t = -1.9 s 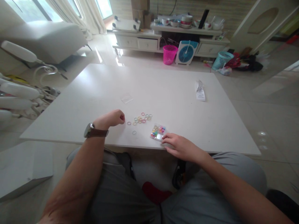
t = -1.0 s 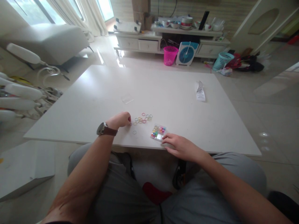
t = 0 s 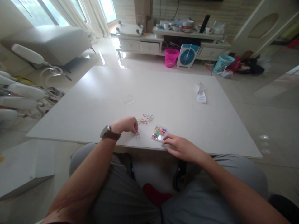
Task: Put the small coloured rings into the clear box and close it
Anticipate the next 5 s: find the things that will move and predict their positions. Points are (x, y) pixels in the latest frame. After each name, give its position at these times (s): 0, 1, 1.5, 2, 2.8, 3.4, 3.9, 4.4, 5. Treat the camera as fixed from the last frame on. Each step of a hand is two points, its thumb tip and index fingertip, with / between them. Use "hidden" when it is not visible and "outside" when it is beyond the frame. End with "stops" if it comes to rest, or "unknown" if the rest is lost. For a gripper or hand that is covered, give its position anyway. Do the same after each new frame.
left hand: (135, 133)/(136, 132) (137, 132)/(138, 132) (139, 135)/(139, 133) (137, 131)/(140, 129) (137, 130)/(137, 130) (141, 131)/(141, 131) (138, 139)/(138, 137) (138, 140)/(139, 138) (155, 127)/(156, 127)

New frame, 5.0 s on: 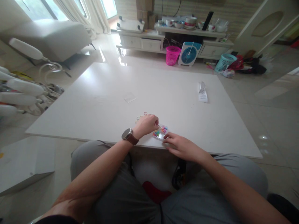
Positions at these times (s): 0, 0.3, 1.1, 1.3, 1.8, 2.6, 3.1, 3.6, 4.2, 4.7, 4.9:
left hand: (157, 126)/(157, 126) (158, 125)/(158, 125) (146, 116)/(149, 118) (134, 113)/(136, 112) (136, 121)/(138, 120) (138, 118)/(140, 117) (140, 120)/(141, 120) (140, 120)/(143, 120) (139, 120)/(140, 119) (138, 119)/(139, 120) (138, 119)/(139, 119)
right hand: (167, 148)/(162, 145) (168, 148)/(162, 146) (169, 146)/(163, 143) (169, 147)/(162, 142) (169, 147)/(160, 139) (169, 147)/(162, 143) stops

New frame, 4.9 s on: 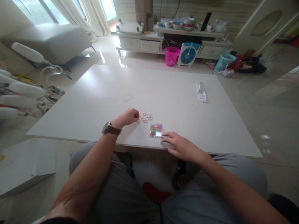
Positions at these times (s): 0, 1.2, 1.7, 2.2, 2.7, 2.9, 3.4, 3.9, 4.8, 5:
left hand: (136, 119)/(138, 120) (137, 122)/(140, 120) (138, 119)/(139, 120) (142, 117)/(144, 116) (140, 117)/(140, 118) (137, 118)/(138, 119) (137, 118)/(139, 119) (140, 115)/(140, 115) (160, 130)/(158, 131) (159, 131)/(160, 132)

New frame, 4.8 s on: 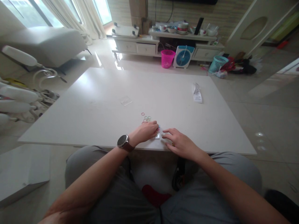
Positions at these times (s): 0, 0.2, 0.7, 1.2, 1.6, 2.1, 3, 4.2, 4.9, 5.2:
clear plastic lid: (126, 101) (126, 101) (126, 101) (126, 101) (125, 102) (140, 107) (175, 127) (169, 130) stops
left hand: (158, 131)/(156, 132) (157, 132)/(158, 133) (144, 119)/(147, 117) (146, 121)/(148, 121) (132, 111)/(133, 110) (144, 111)/(146, 107) (148, 119)/(151, 116) (142, 128)/(140, 129) (141, 129)/(142, 128) (141, 129)/(142, 131)
right hand: (167, 143)/(162, 140) (167, 144)/(161, 141) (166, 147)/(158, 140) (166, 149)/(160, 145) (165, 149)/(159, 145) (166, 144)/(160, 138) (167, 134)/(174, 117) (166, 135)/(171, 128) (166, 135)/(169, 123) (167, 136)/(170, 123)

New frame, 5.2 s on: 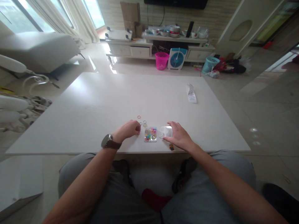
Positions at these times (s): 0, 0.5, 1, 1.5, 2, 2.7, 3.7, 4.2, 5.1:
left hand: (137, 132)/(138, 134) (137, 133)/(137, 133) (141, 131)/(140, 132) (153, 133)/(153, 136) (134, 130)/(135, 130) (154, 135)/(153, 137) (141, 124)/(142, 121) (142, 125)/(143, 127) (154, 134)/(156, 136)

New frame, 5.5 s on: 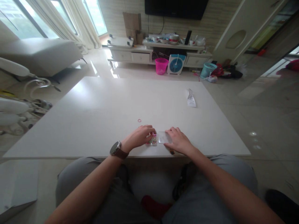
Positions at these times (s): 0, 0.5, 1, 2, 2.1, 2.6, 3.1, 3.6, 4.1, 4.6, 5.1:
small red ring: (139, 121) (139, 121) hidden hidden hidden hidden (147, 132) hidden hidden hidden hidden
left hand: (153, 135)/(156, 136) (154, 141)/(154, 143) (144, 130)/(145, 132) (140, 120)/(140, 121) (140, 121)/(140, 122) (139, 125)/(139, 127) (146, 131)/(145, 133) (149, 134)/(150, 134) (152, 136)/(153, 137) (153, 139)/(152, 141) (149, 133)/(149, 135)

